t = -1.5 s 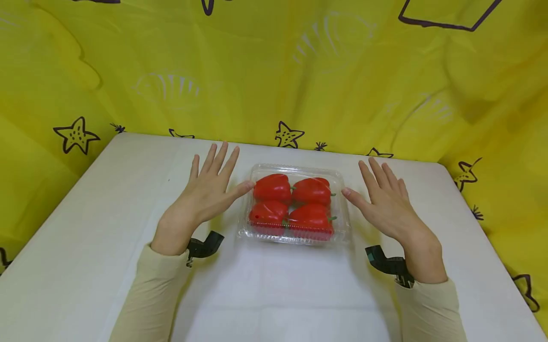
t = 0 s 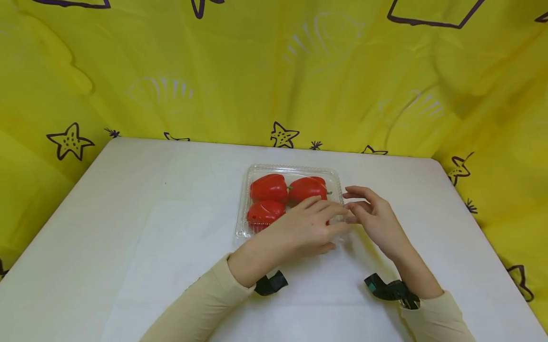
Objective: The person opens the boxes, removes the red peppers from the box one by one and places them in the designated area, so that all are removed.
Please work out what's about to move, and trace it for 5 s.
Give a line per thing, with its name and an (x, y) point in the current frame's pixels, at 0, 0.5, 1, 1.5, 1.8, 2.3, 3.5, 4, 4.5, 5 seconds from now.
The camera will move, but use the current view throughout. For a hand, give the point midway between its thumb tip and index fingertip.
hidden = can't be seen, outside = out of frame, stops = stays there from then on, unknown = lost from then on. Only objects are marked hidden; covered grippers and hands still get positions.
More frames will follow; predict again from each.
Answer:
left hand: (346, 237) (350, 234) (351, 232) (350, 232) (352, 230) (356, 226) (286, 228) (286, 220) (286, 218) (280, 205)
right hand: (351, 197) (349, 212) (352, 221) stops

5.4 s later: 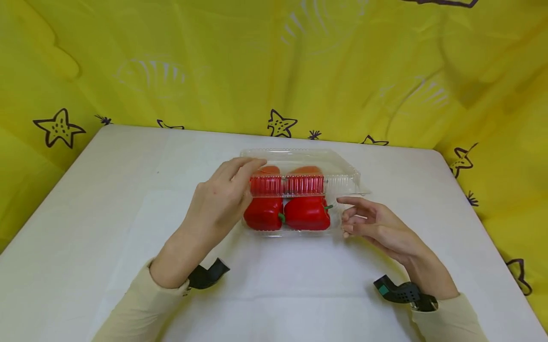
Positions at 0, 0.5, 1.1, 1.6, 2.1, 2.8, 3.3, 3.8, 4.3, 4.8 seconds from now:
clear plastic clamshell box: (290, 192) (290, 187) (287, 186) (288, 191) (290, 195) (289, 204) (286, 199) stops
left hand: (259, 174) (243, 140) (248, 154) (245, 155) (247, 164) (245, 172) (247, 168) (250, 174) (256, 191) (273, 221)
right hand: (346, 215) (346, 211) (343, 212) (341, 215) (342, 213) (342, 213) (339, 209) (343, 206) (349, 195) (324, 191)

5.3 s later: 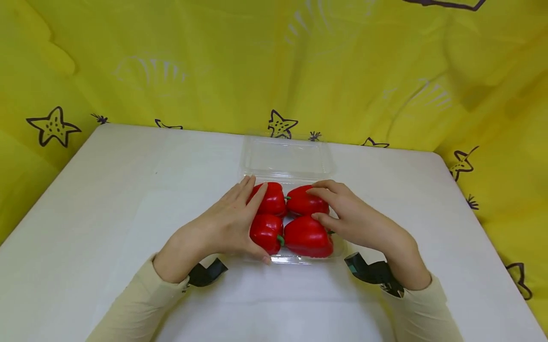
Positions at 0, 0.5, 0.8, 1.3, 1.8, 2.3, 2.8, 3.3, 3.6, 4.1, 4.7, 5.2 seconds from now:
right hand: (315, 205) (312, 201) (312, 201) (310, 201) (308, 196) (309, 192) (307, 196) (313, 200) stops

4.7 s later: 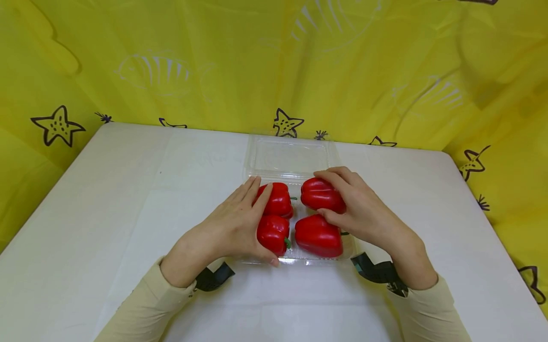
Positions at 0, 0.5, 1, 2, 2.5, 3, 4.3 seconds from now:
red bell pepper: (323, 195) (322, 195) (339, 184) (375, 174) (381, 177) (381, 181) (380, 185)
right hand: (322, 198) (321, 198) (339, 185) (377, 172) (381, 174) (382, 180) (376, 179)

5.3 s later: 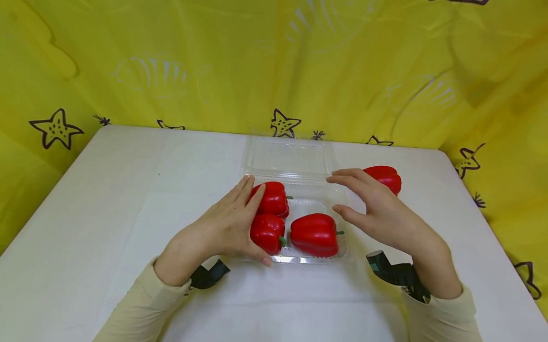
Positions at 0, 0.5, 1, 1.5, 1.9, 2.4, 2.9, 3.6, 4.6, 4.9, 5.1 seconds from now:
red bell pepper: (314, 235) (314, 235) (313, 236) (313, 235) (314, 230) (322, 216) (331, 206) (356, 190) (394, 174) (402, 168) (408, 166)
right hand: (335, 197) (321, 211) (307, 235) (305, 238) (307, 234) (315, 216) (327, 203) (349, 184) (389, 171) (399, 166) (407, 162)

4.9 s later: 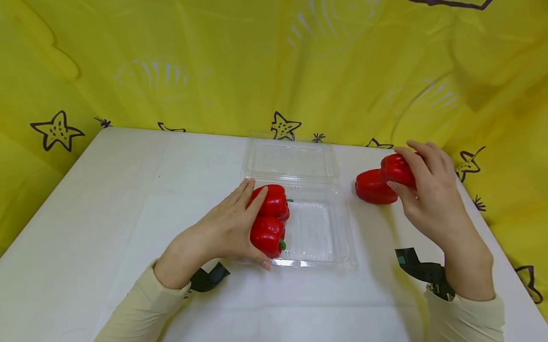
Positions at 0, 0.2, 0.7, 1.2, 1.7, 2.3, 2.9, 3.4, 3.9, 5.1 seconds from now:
red bell pepper: (402, 171) (408, 169) (418, 168) (427, 173) (429, 179) (425, 189) stops
right hand: (399, 168) (407, 165) (421, 163) (430, 169) (429, 176) (419, 186) (417, 188) (419, 185) (416, 172) (335, 175)

